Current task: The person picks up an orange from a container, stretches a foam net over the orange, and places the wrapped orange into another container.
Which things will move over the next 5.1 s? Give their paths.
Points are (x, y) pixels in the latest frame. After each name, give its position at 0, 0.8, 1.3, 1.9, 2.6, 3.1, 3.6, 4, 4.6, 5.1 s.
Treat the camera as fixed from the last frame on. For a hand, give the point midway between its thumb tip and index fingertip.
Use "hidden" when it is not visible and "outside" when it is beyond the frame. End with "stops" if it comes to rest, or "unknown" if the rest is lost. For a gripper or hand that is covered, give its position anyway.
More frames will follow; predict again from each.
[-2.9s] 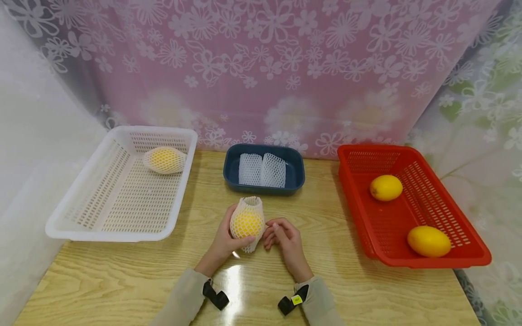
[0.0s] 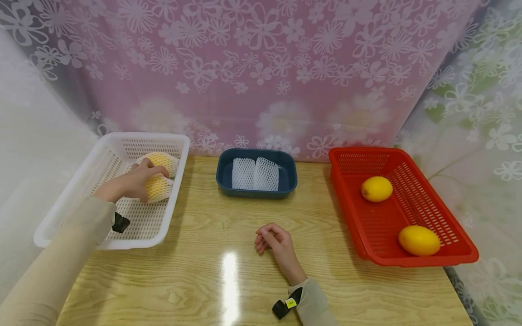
yellow orange: (419, 240) (419, 240) (419, 240) (419, 240) (419, 240) (419, 240) (416, 240) (406, 238) (399, 209) (366, 204)
left hand: (162, 190) (179, 173) (245, 206) (262, 225) (266, 236) (263, 229) stops
right hand: (265, 231) (265, 231) (266, 232) (273, 226) (309, 213) (396, 200) (407, 227) (399, 237) (394, 209) (359, 203)

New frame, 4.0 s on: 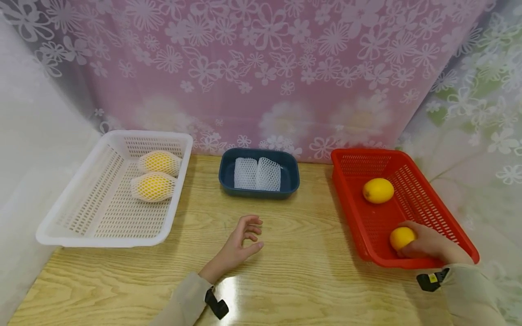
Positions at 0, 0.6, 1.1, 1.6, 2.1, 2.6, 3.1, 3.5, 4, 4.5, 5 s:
yellow orange: (407, 240) (401, 211) (370, 205) (323, 214) (279, 228) (258, 237) (259, 235) (259, 232) (259, 234) (258, 239) (258, 239)
right hand: (401, 239) (396, 211) (362, 205) (318, 213) (279, 227) (258, 238) (264, 235) (268, 231) (267, 233) (267, 238) (264, 240)

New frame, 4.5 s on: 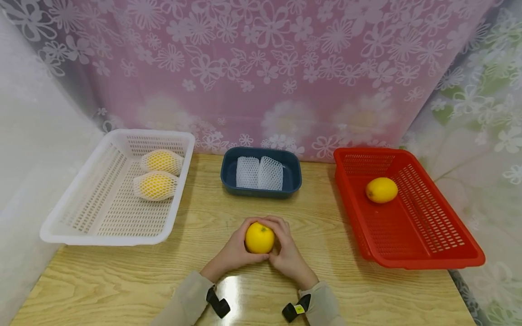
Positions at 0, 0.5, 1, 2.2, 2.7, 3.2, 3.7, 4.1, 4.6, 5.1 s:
white foam net sleeve: (271, 174) (271, 174) (271, 174) (271, 174) (270, 168) (274, 170) (277, 165) (276, 159) (281, 168) (274, 187)
right hand: (269, 237) (266, 239) (265, 239) (276, 179) (263, 181) (276, 180) (290, 166) (289, 165) (292, 186) (286, 208)

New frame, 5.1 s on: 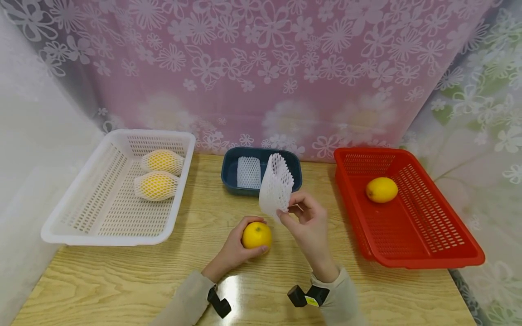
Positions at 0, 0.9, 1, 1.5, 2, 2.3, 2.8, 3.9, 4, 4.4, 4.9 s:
white foam net sleeve: (276, 187) (249, 236) (248, 233) (265, 245) (261, 249) (258, 241) (252, 227) (256, 238) stops
left hand: (270, 232) (261, 218) (261, 220) (259, 222) (258, 224) (257, 222) (240, 207) (250, 221) (250, 221) (249, 222) (252, 215)
right hand: (287, 208) (264, 234) (266, 231) (266, 220) (274, 224) (279, 210) (277, 206) (274, 222) stops

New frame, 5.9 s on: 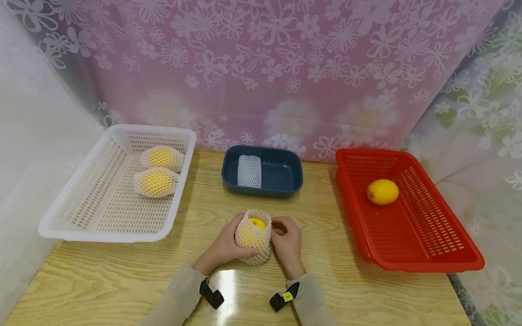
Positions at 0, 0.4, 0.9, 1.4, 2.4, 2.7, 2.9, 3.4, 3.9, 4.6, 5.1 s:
yellow orange: (253, 235) (250, 229) (253, 226) (251, 228) (253, 225) (254, 225) (254, 225) (254, 228) (247, 225) (242, 225) (232, 237)
white foam net sleeve: (253, 238) (250, 234) (252, 230) (250, 232) (254, 227) (255, 227) (255, 226) (255, 229) (248, 226) (242, 226) (235, 238)
left hand: (264, 232) (255, 219) (254, 215) (257, 218) (260, 221) (258, 218) (258, 219) (260, 221) (255, 218) (248, 214) (243, 227)

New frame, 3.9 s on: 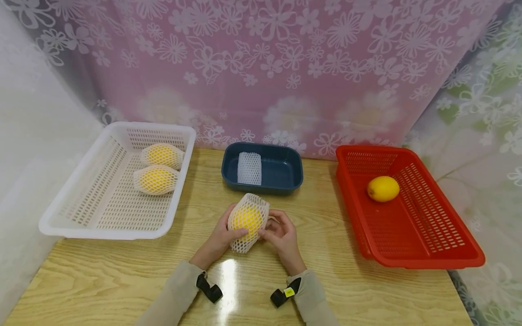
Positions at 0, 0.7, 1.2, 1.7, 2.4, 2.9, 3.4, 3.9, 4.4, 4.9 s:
yellow orange: (247, 222) (242, 222) (231, 234) (189, 221) (139, 202) (144, 212) stops
white foam net sleeve: (248, 223) (242, 223) (234, 235) (193, 219) (144, 201) (148, 213) (148, 212) (142, 210) stops
left hand: (255, 215) (248, 211) (243, 224) (202, 217) (149, 203) (153, 213) (158, 211) (159, 200) (191, 199) (250, 229)

